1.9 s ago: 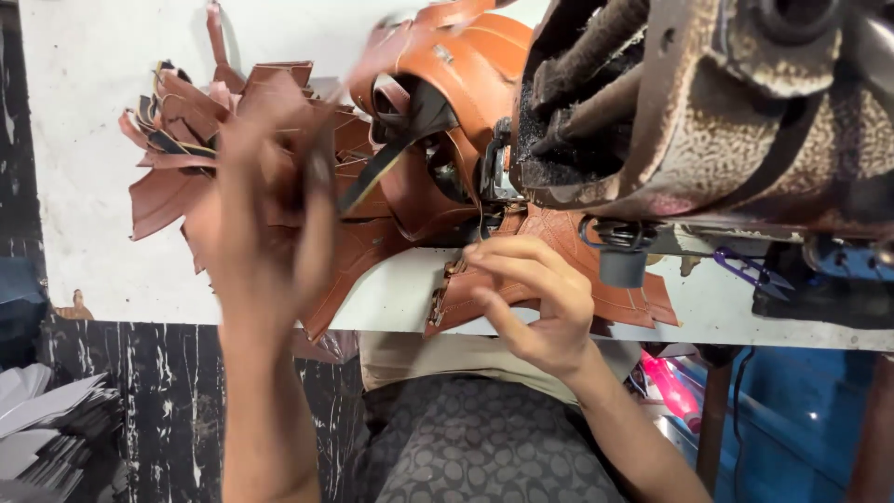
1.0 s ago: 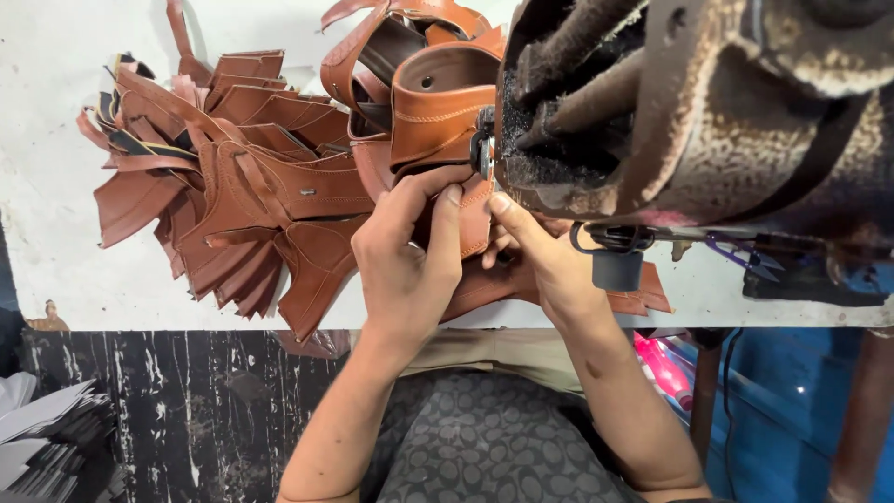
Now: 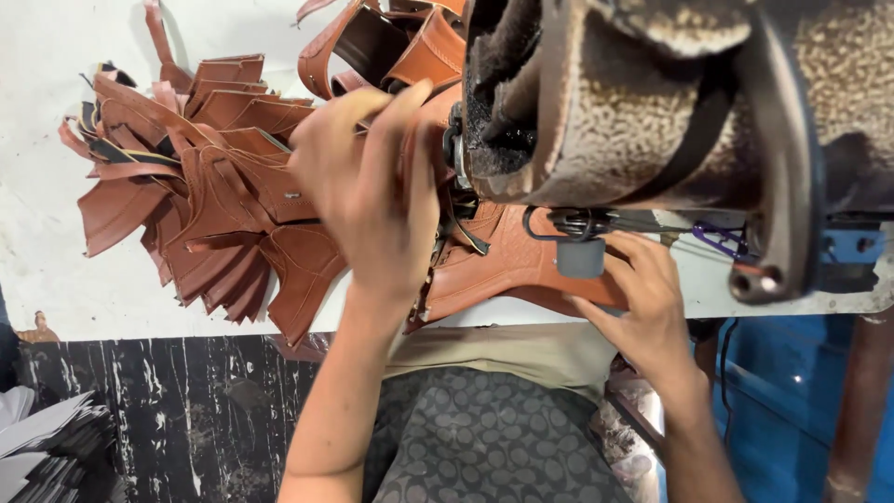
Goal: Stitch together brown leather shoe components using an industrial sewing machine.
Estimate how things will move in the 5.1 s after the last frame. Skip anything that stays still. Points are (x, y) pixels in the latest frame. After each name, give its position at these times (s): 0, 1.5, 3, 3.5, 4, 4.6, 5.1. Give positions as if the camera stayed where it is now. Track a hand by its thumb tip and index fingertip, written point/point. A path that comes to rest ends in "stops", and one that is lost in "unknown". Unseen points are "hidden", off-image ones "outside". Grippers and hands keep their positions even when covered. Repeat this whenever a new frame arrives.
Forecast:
brown leather shoe upper: (436, 133) (359, 78) stops
brown leather shoe upper: (520, 254) (354, 56) (371, 70) (418, 167) (430, 187) (440, 175) (432, 146)
brown leather shoe upper: hidden (513, 234) (513, 234) (513, 234) (513, 234) (513, 234) (506, 254)
left hand: (431, 118)/(425, 93) (437, 131)/(442, 95) (300, 241)/(301, 209) (438, 227)/(435, 211) (421, 178)/(426, 164) (425, 158)/(430, 143) (419, 92)/(431, 95)
right hand: (577, 298)/(589, 254) (485, 189)/(472, 174) (464, 279)/(470, 241) (478, 234)/(468, 238) (470, 190)/(463, 179) (473, 190)/(465, 183) (563, 243)/(564, 229)

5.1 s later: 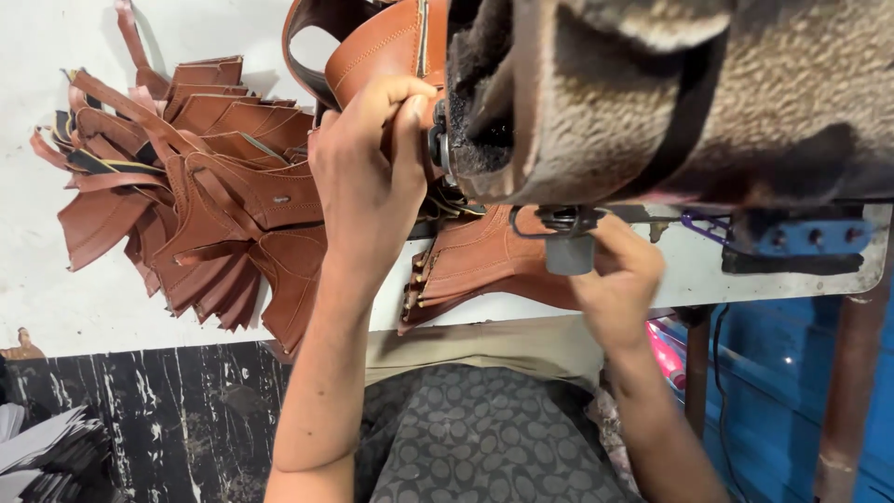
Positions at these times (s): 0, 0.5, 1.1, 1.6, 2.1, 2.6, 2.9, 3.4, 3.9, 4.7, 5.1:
brown leather shoe upper: (426, 147) (417, 104) (417, 104) (417, 104) hidden hidden hidden hidden hidden hidden hidden
brown leather shoe upper: (503, 251) (492, 285) (297, 116) (330, 92) (345, 19) (334, 24) (372, 43) (385, 144) (420, 195) (424, 133) (404, 163)
brown leather shoe upper: hidden hidden (486, 259) (486, 259) (486, 259) (486, 259) (486, 259) (486, 259) (486, 259) (521, 250) (470, 315)
left hand: (413, 92)/(424, 95) (479, 341)/(469, 325) (421, 199)/(412, 152) (431, 186)/(431, 144) (432, 133)/(440, 79) (293, 96)/(276, 37) (254, 156)/(229, 103) (445, 226)/(432, 212) (402, 192)/(416, 169) (415, 124)/(401, 93) (535, 404)/(500, 346)
right hand: (556, 242)/(557, 228) (543, 321)/(568, 308) (472, 207)/(461, 209) (477, 201)/(471, 192) (481, 192)/(464, 171) (536, 205)/(502, 207) (464, 250)/(464, 219) (475, 229)/(463, 227) (457, 188)/(446, 186) (575, 285)/(601, 231) (563, 386)/(549, 347)

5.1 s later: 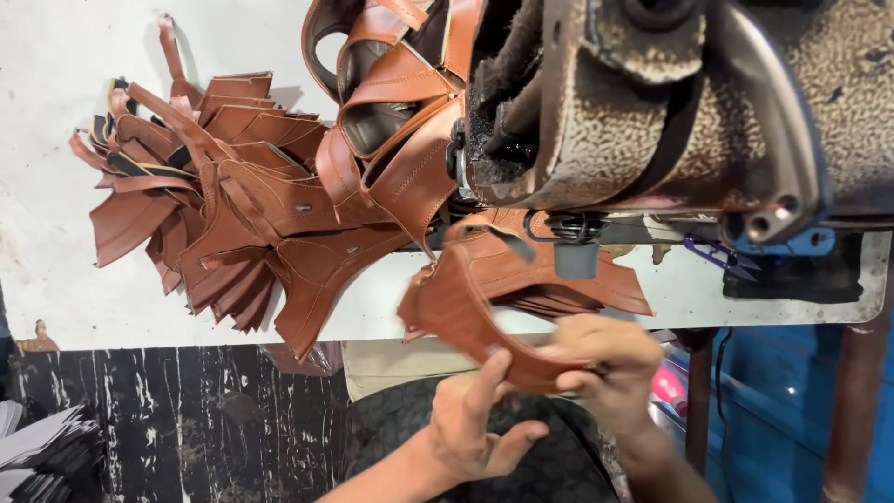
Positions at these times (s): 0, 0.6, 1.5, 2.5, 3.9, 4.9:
brown leather shoe upper: (475, 319) (330, 131) (359, 31) (383, 116) (363, 138) (426, 187)
left hand: (536, 405)/(504, 347) (428, 199)/(424, 166) (430, 102)/(440, 86) (431, 279)/(428, 250) (438, 265)/(427, 239) (427, 174)/(425, 166)
right hand: (563, 390)/(550, 352) (476, 209)/(476, 216) (481, 201)/(461, 197) (442, 281)/(443, 264) (474, 255)/(455, 223) (465, 201)/(458, 200)

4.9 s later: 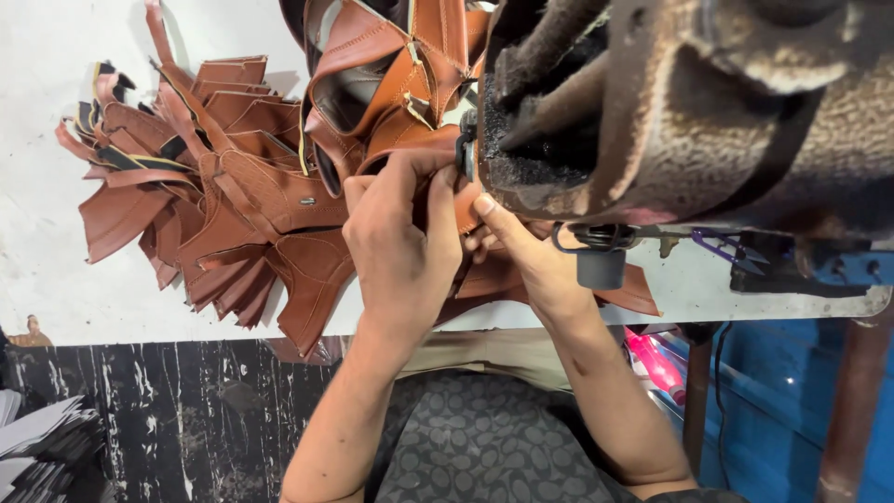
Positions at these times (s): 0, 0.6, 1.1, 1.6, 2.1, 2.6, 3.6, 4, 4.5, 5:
pile of brown leather pieces: (218, 193) (218, 193) (145, 183) (171, 167) stops
brown leather shoe upper: (447, 189) (401, 166) (411, 178) (411, 178) (411, 178) (411, 178) hidden hidden hidden hidden
brown leather shoe upper: (503, 277) (523, 250) (511, 252) (496, 352) (355, 205) (351, 122) (372, 29) (363, 38) (408, 132) (460, 220)
left hand: (451, 177)/(449, 168) (419, 186)/(339, 128) (332, 205)/(277, 158) (530, 443)/(501, 388) (465, 259)/(447, 211) (460, 217)/(455, 177) (458, 118)/(460, 93) (285, 97)/(252, 14) (492, 329)/(491, 282) (450, 216)/(464, 194)
right hand: (486, 203)/(478, 201) (558, 285)/(588, 235) (546, 297)/(572, 244) (594, 356)/(596, 348) (530, 240)/(511, 232) (504, 226)/(499, 219) (519, 229)/(495, 203) (533, 250)/(517, 243) (470, 321)/(483, 276) (503, 214)/(476, 209)

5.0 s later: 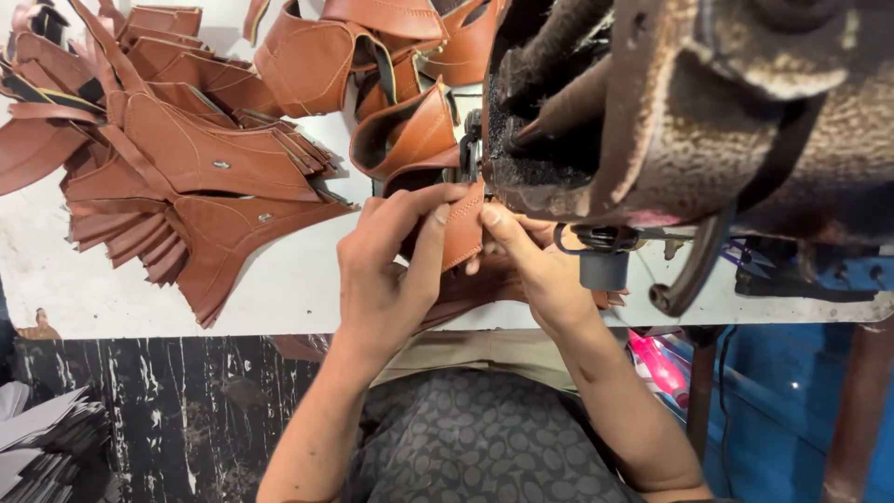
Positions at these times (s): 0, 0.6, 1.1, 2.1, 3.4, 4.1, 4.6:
brown leather shoe upper: (450, 217) (455, 185) (457, 157) (442, 128) hidden hidden hidden
brown leather shoe upper: (496, 277) (496, 277) (531, 253) (372, 146) (389, 18) (389, 106) (420, 158)
left hand: (439, 212)/(453, 191) (438, 159)/(453, 137) (457, 162)/(437, 120) (458, 233)/(444, 193) (462, 104)/(459, 68) (372, 308)/(378, 251) (478, 254)/(457, 237)
right hand: (494, 212)/(468, 206) (493, 200)/(476, 189) (595, 293)/(624, 259) (500, 214)/(491, 222) (515, 209)/(501, 194) (449, 251)/(431, 213) (491, 258)/(474, 233)

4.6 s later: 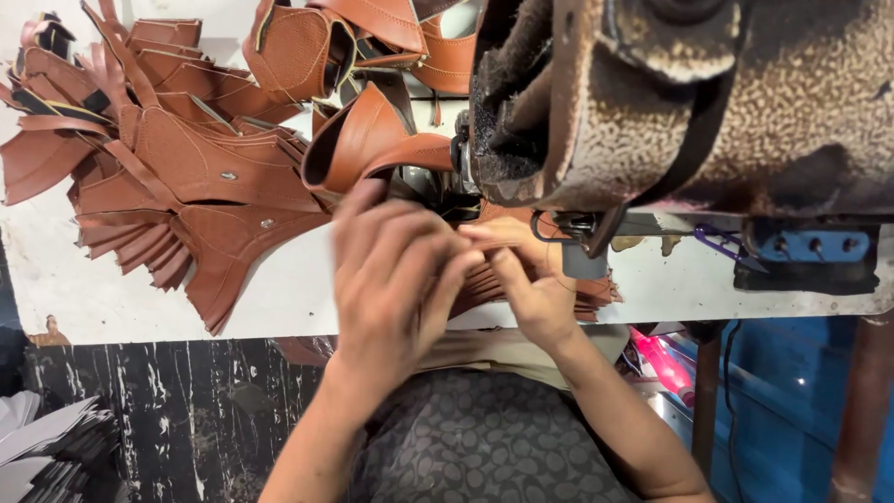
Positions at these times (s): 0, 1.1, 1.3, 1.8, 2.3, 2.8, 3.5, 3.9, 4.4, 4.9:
brown leather shoe upper: (412, 161) (453, 159) (452, 153) (428, 164) (428, 164) (428, 164) hidden hidden hidden hidden
brown leather shoe upper: (510, 231) (510, 231) (524, 243) (522, 245) (368, 229) (364, 117) (377, 3) (353, 37) (397, 135) (433, 198)
left hand: (470, 252)/(448, 237) (456, 116)/(464, 116) (465, 124)/(459, 110) (439, 256)/(435, 242) (492, 292)/(475, 255) (444, 196)/(440, 163) (451, 96)/(457, 77) (283, 88)/(247, 20) (448, 314)/(453, 272) (438, 200)/(445, 182)
right hand: (486, 259)/(469, 234) (533, 221)/(519, 225) (594, 264)/(603, 238) (608, 276)/(620, 258) (518, 270)/(516, 275) (491, 214)/(490, 206) (512, 201)/(487, 189) (542, 226)/(519, 227) (455, 291)/(457, 266) (481, 219)/(469, 210)

